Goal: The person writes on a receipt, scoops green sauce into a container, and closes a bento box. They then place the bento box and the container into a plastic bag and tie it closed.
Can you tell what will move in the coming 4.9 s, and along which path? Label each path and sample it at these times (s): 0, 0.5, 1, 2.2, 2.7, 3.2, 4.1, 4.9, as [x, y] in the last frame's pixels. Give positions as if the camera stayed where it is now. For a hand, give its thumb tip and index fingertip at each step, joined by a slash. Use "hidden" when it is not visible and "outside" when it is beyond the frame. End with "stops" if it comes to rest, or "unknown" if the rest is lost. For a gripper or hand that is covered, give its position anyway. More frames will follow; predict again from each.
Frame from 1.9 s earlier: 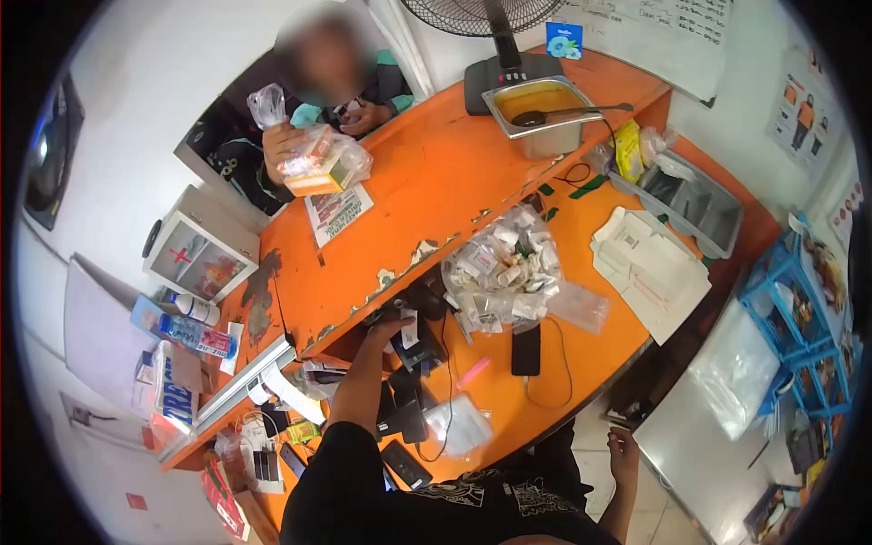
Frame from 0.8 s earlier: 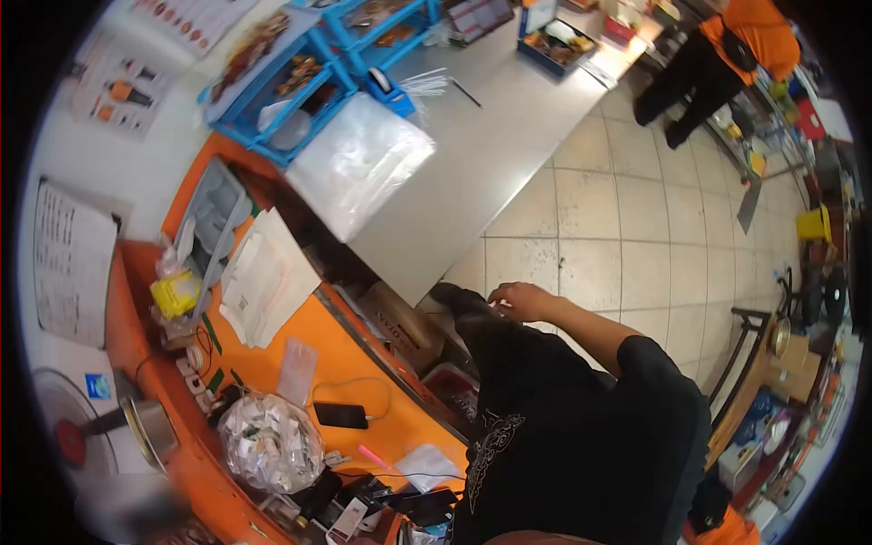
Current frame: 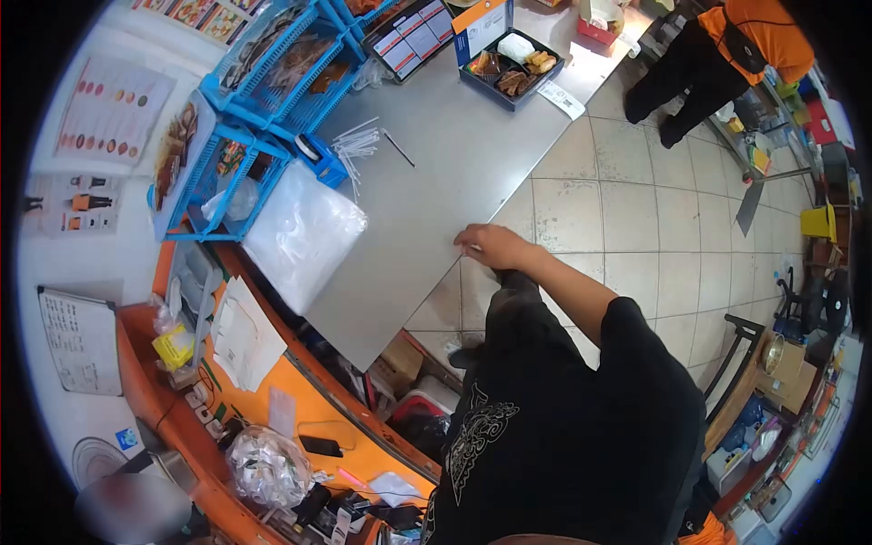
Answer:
left hand: [397, 451]/[395, 455] [410, 352]/[397, 351] [573, 131]/[560, 105] [500, 161]/[488, 143] [410, 354]/[400, 344] [410, 327]/[388, 333] [387, 239]/[386, 257] [512, 201]/[503, 184]
right hand: [468, 251]/[460, 245] [565, 89]/[561, 81] [529, 85]/[522, 84] [489, 115]/[479, 111] [522, 149]/[507, 131] [520, 149]/[507, 132] [519, 124]/[512, 121] [474, 141]/[459, 134]

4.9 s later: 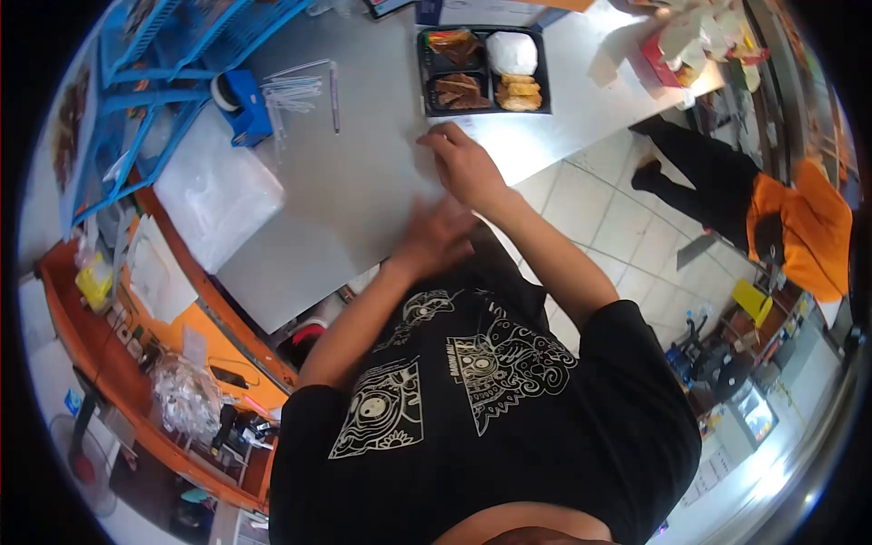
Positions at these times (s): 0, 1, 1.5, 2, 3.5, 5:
purple pen: hidden [541, 159] [493, 158] [497, 164] [504, 178] [365, 156]
left hand: [454, 231]/[452, 207] [458, 182]/[464, 155] [458, 185]/[461, 162] [457, 184]/[463, 161] [456, 183]/[460, 160] [214, 342]/[204, 346]
right hand: [436, 157]/[421, 142] [533, 169]/[523, 144] [466, 143]/[476, 138] [471, 142]/[480, 140] [477, 148]/[486, 142] [318, 252]/[318, 244]

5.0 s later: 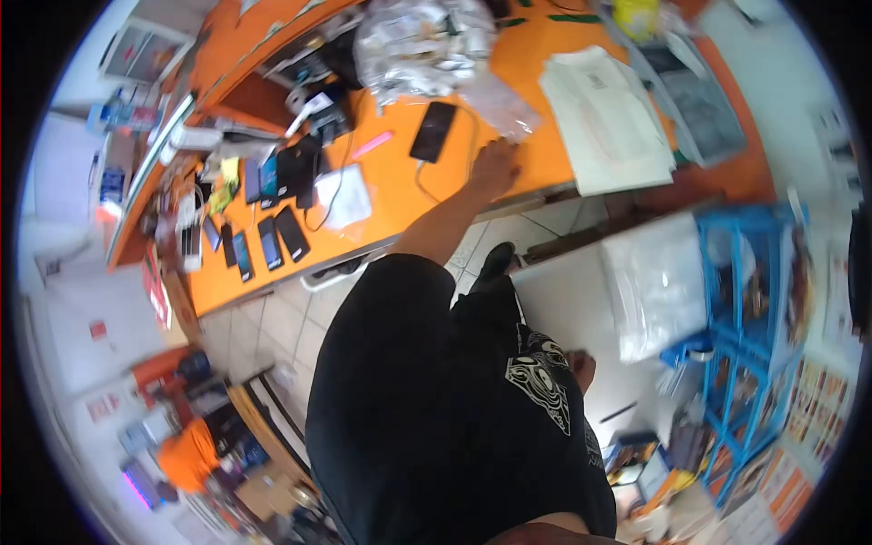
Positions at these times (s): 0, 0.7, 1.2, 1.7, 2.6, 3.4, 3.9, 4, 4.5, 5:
left hand: [513, 167]/[512, 144] [356, 187]/[340, 179] [554, 282]/[563, 280] [582, 340]/[581, 328] [383, 396]/[394, 401] [280, 338]/[285, 336] [278, 159]/[279, 147] [302, 121]/[301, 105] [515, 75]/[523, 70] [672, 32]/[669, 8]
right hand: [569, 355]/[575, 357] [577, 340]/[589, 331] [566, 362]/[570, 360] [646, 410]/[651, 406] [539, 375]/[547, 365] [359, 254]/[367, 248] [346, 287]/[357, 275] [358, 299]/[368, 291] [523, 272]/[526, 265] [579, 230]/[580, 221]

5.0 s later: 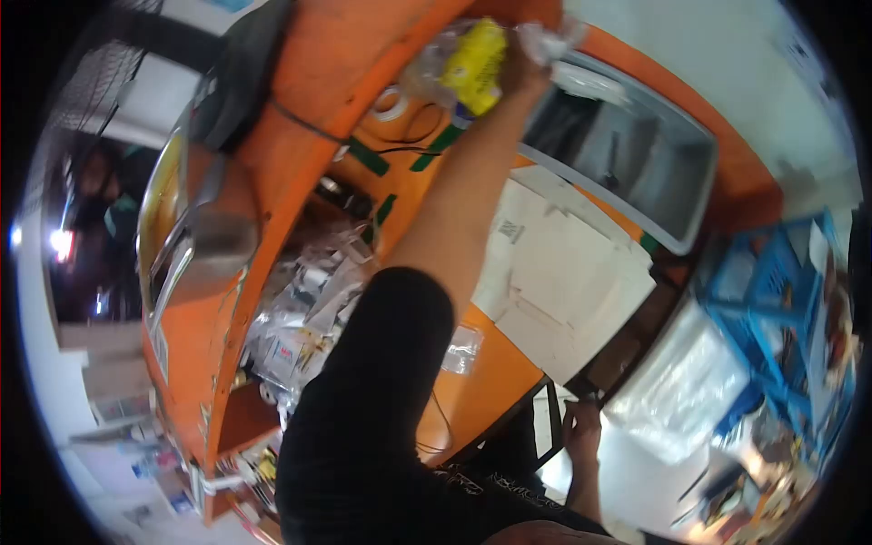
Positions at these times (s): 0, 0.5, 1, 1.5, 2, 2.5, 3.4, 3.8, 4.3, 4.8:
left hand: [549, 64]/[523, 31] [510, 336]/[506, 302] [442, 479]/[445, 464] [444, 485]/[442, 476] [559, 504]/[567, 491] outside unknown
right hand: [573, 413]/[570, 408] [545, 375]/[541, 369] [564, 458]/[565, 453] [543, 514]/[547, 509] outside outside outside outside outside [692, 530]/[691, 530]

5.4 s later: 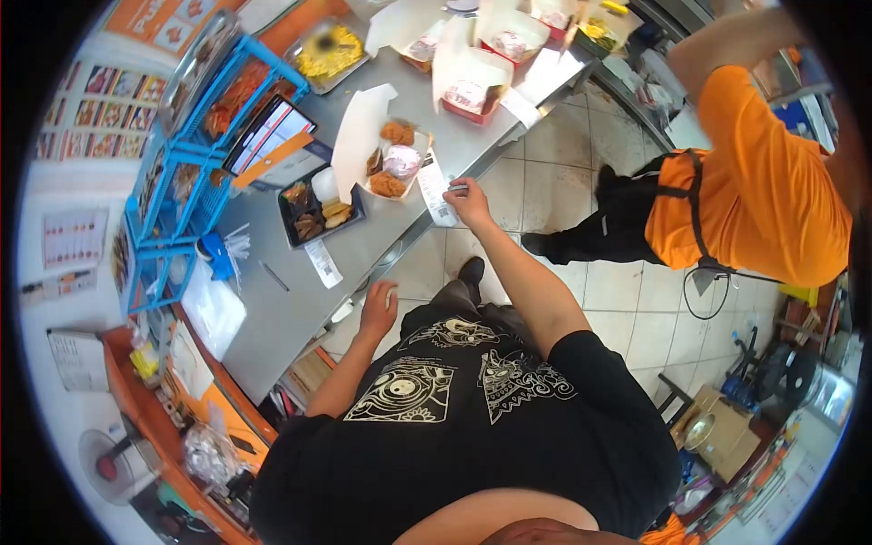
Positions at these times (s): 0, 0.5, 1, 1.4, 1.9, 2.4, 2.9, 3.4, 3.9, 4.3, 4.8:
white paper receipt: [436, 191] [437, 209] [432, 221] [432, 210] [428, 197] stops
left hand: [395, 295]/[396, 286] [407, 379]/[409, 377] [480, 431]/[484, 432] [386, 435]/[388, 438] [472, 247]/[460, 218] [459, 193]/[439, 173] [320, 270]/[309, 259] [295, 290]/[287, 274] [228, 265]/[222, 258] [183, 218]/[179, 213] [226, 191]/[224, 182]
right hand: [443, 196]/[452, 185] [429, 182]/[413, 160] [400, 199]/[385, 164] [417, 179]/[421, 149] [426, 177]/[421, 170] [419, 164]/[411, 160] [379, 221]/[376, 203] [346, 222]/[353, 210] [120, 355]/[120, 356] [148, 297]/[140, 299] [329, 256]/[326, 253]

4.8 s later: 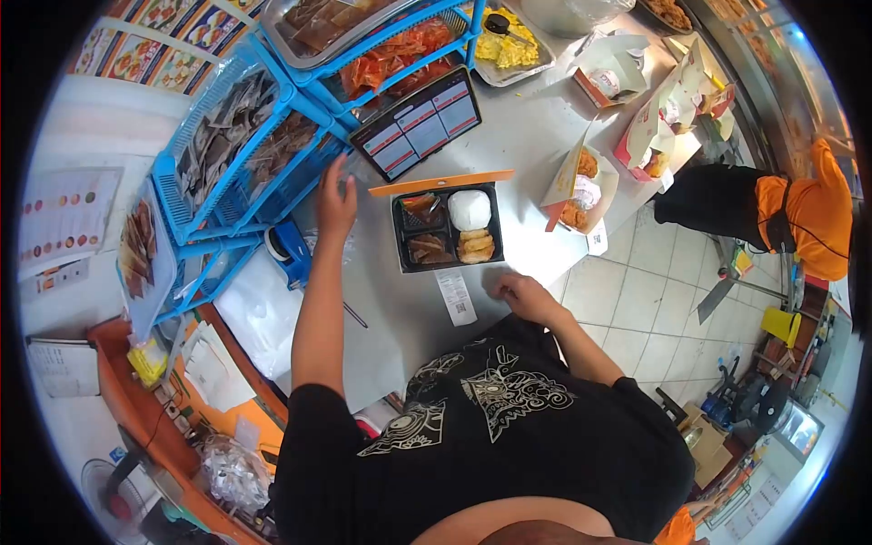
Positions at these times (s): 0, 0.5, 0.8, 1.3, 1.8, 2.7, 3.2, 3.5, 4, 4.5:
black tablet: [417, 125] [437, 123] [440, 120] [440, 120] hidden hidden hidden hidden hidden hidden
left hand: [351, 177]/[346, 162] [387, 162]/[383, 157] [380, 172]/[369, 159] [377, 350]/[364, 344] [366, 415]/[354, 415] [407, 530]/[405, 520] stops
right hand: [505, 292]/[499, 288] [527, 281]/[517, 272] [512, 267]/[504, 229] [522, 265]/[519, 251] [406, 361]/[403, 364] [285, 509]/[282, 510] [281, 506]/[280, 505] [278, 504]/[277, 504] [282, 513]/[281, 512] [283, 512]/[281, 511]

